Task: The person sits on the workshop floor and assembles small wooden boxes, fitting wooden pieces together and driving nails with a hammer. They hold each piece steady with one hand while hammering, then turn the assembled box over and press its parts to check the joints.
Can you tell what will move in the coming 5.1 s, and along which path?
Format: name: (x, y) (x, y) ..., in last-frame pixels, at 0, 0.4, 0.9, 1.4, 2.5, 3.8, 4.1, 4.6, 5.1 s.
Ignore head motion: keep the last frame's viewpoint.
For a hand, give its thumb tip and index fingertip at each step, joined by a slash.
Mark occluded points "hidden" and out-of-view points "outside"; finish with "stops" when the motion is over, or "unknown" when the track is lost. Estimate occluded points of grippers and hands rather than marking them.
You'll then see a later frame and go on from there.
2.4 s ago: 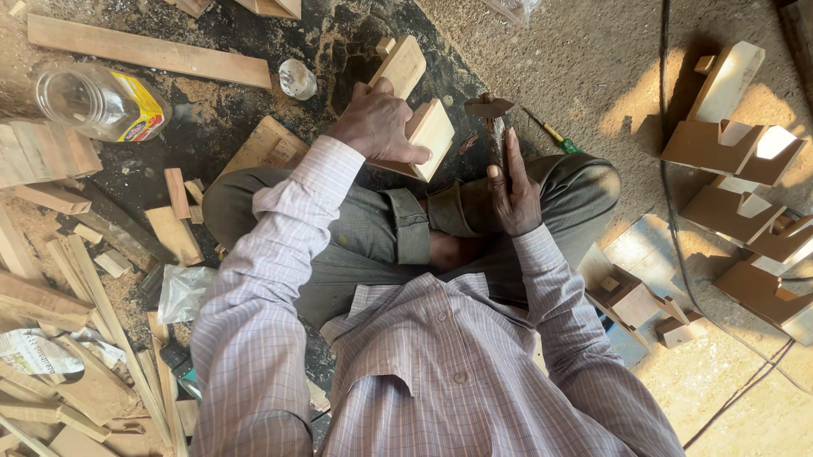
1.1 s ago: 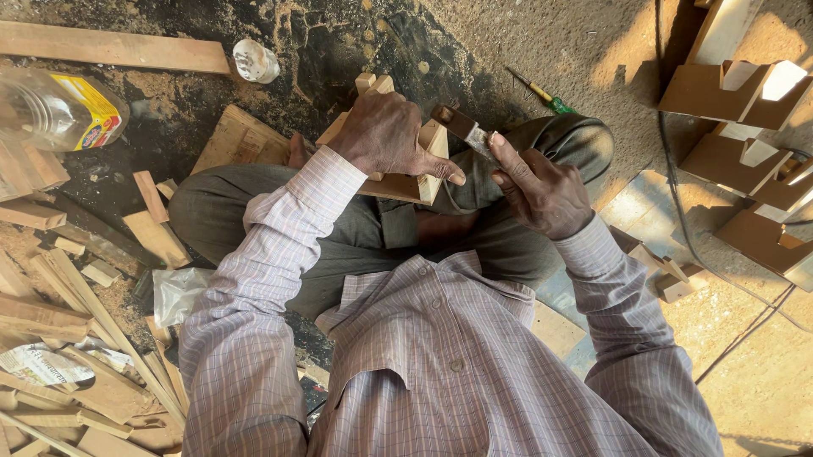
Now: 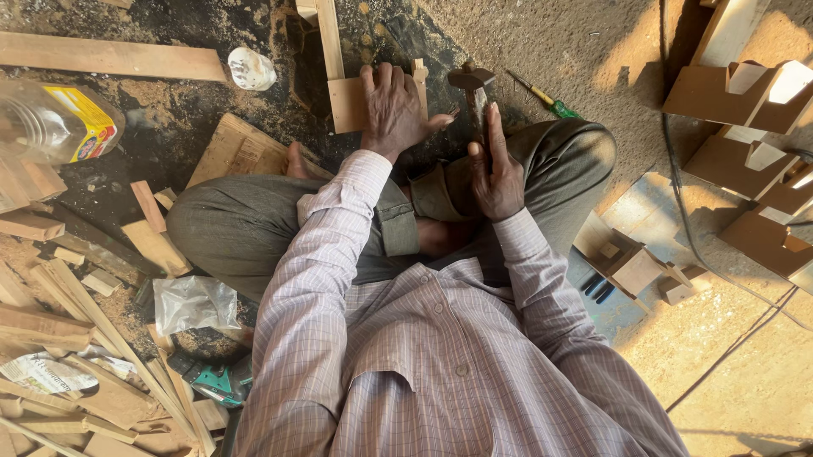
hammer: (476, 94) (455, 92) (459, 99) (467, 94) (442, 90) (474, 114) (453, 96) (440, 105) (467, 90)
left hand: (453, 120)/(399, 93) (436, 113)/(395, 95) (434, 112)/(397, 93) (431, 110)/(395, 93) (426, 110)/(390, 90) (414, 152)/(382, 118) (417, 152)/(389, 119) (417, 152)/(399, 121) (423, 123)/(393, 99)
right hand: (474, 145)/(499, 104) (454, 140)/(478, 102) (448, 146)/(472, 113) (448, 139)/(470, 108) (442, 136)/(459, 104) (472, 162)/(494, 125) (470, 153)/(480, 113) (464, 155)/(471, 113) (467, 138)/(489, 97)

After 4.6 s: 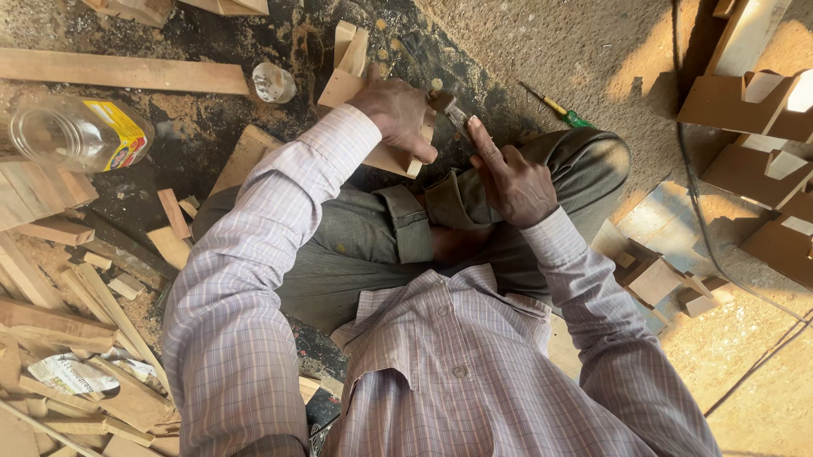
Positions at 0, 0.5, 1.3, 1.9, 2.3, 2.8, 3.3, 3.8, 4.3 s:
hammer: (455, 116) (481, 100) (460, 104) (468, 84) (461, 88) (484, 93) (484, 103) (455, 95) (458, 85)
wooden box with long back panel: (375, 109) (372, 94) (372, 99) (371, 96) stops
left hand: (432, 160)/(414, 131) (437, 134)/(408, 111) stops
right hand: (477, 164)/(484, 122) (481, 147)/(502, 107) (485, 135)/(479, 100) (490, 121)/(485, 87) (488, 127)/(482, 93) (496, 125)/(494, 90) (492, 130)/(490, 98) (485, 134)/(477, 101) (485, 126)/(482, 89)

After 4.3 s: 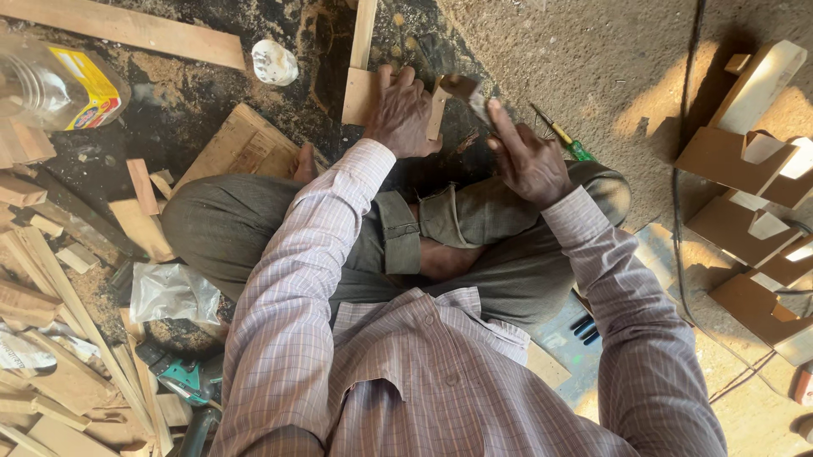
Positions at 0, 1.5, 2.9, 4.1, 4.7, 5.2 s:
hammer: (473, 99) (478, 96) (488, 99) (479, 94) (512, 87) (504, 91)
wooden box with long back panel: (379, 88) (378, 86) (379, 82) (380, 80) (380, 80) (430, 123)
left hand: (434, 143)/(410, 114) (436, 139)/(413, 114) (438, 136)/(414, 105) (438, 142)/(415, 110) (437, 148)/(415, 99) (449, 196)/(445, 133)
right hand: (493, 145)/(496, 108) (494, 148)/(499, 110) (499, 146)/(510, 107) (490, 149)/(496, 107) (511, 136)/(536, 95) (506, 130)/(527, 104)

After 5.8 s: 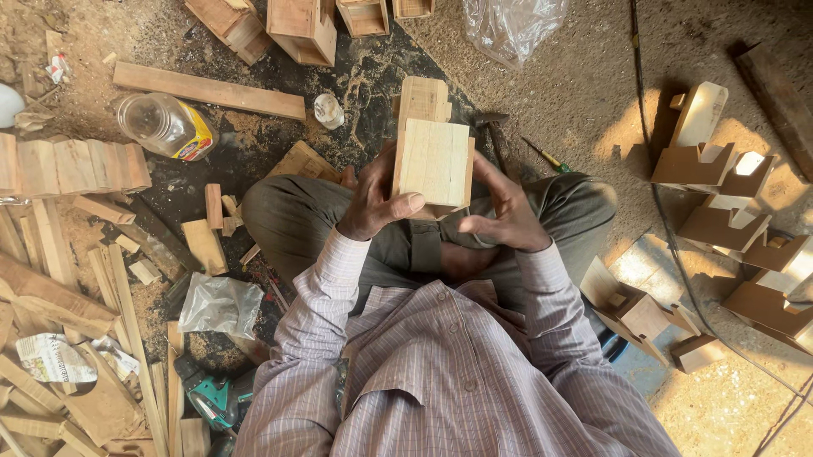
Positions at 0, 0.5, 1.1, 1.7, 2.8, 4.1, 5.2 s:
wooden box with long back panel: (431, 152) (419, 194) (416, 175) (370, 142) (170, 46) (196, 61) (196, 61)
wooden box with long back panel: (722, 225) (722, 225) (722, 225) (722, 225) (722, 225) (738, 173) (430, 139)
left hand: (417, 202)/(424, 139) (405, 223)/(401, 164) (398, 206)/(398, 167) (358, 182)/(352, 150) (190, 71)/(159, 44) (265, 142)/(248, 122) (286, 135)/(269, 113)
right hand: (458, 224)/(466, 155) (443, 217)/(438, 174) (460, 172)/(446, 145) (461, 170)/(454, 148) (478, 191)/(481, 178) (710, 150)/outside (476, 173)/(477, 107)

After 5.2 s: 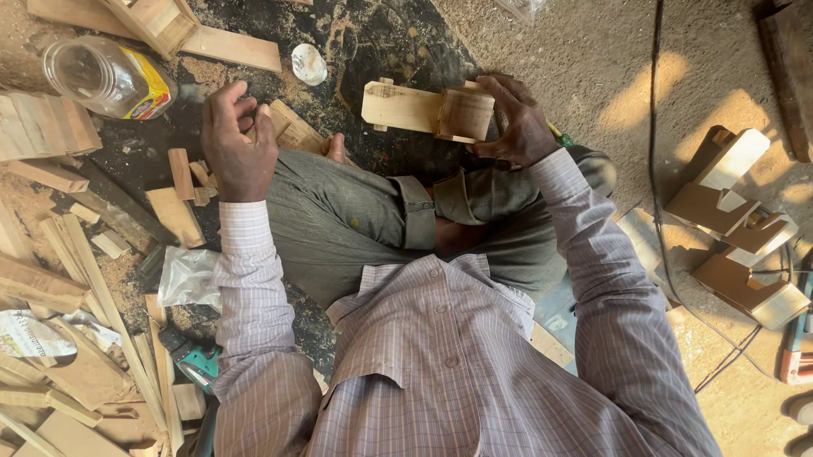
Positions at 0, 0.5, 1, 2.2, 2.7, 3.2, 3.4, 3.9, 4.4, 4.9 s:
small white glue cup: (309, 63) (313, 64) (354, 65) (394, 150) (396, 142) (337, 44) (338, 51) (334, 64) stops
left hand: (264, 111)/(243, 85) (315, 96)/(299, 31) (358, 79)/(352, 31) (407, 160)/(389, 134) (408, 157)/(387, 118) (358, 61)/(321, 20) (356, 67)/(320, 18) (447, 110)/(422, 101) (454, 96)/(442, 116) (462, 98)/(439, 111)
right hand: (477, 152)/(484, 78) (461, 152)/(509, 78) (460, 178)/(484, 130) (363, 227)/(385, 168) (406, 226)/(406, 183) (467, 190)/(477, 157) (483, 176)/(509, 143) (466, 144)/(520, 115) stops

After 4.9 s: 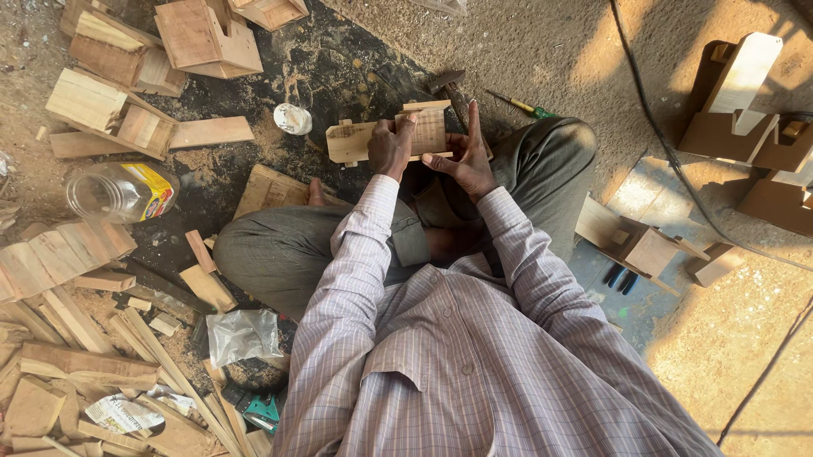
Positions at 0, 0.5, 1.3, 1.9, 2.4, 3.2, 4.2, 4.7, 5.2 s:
wooden box with long back panel: (394, 137) (391, 140) (354, 165) stops
small square wooden block: (424, 131) (423, 134) (413, 139) (391, 174) (393, 195) (415, 207) (414, 211) (388, 217) (383, 212)
left hand: (413, 112)/(400, 129) (416, 108)/(408, 128) (415, 128)/(407, 119) (398, 166)/(388, 140) (405, 187)/(393, 160) (412, 189)/(400, 169) (410, 194)/(398, 175) (385, 192)/(372, 167) (358, 192)/(373, 172)
right hand: (426, 161)/(478, 104) (424, 162)/(469, 103) (427, 170)/(488, 105) (425, 205)/(445, 146) (433, 181)/(441, 147) (425, 213)/(439, 148) (423, 226)/(435, 160) (427, 249)/(455, 166) (399, 256)/(425, 172)

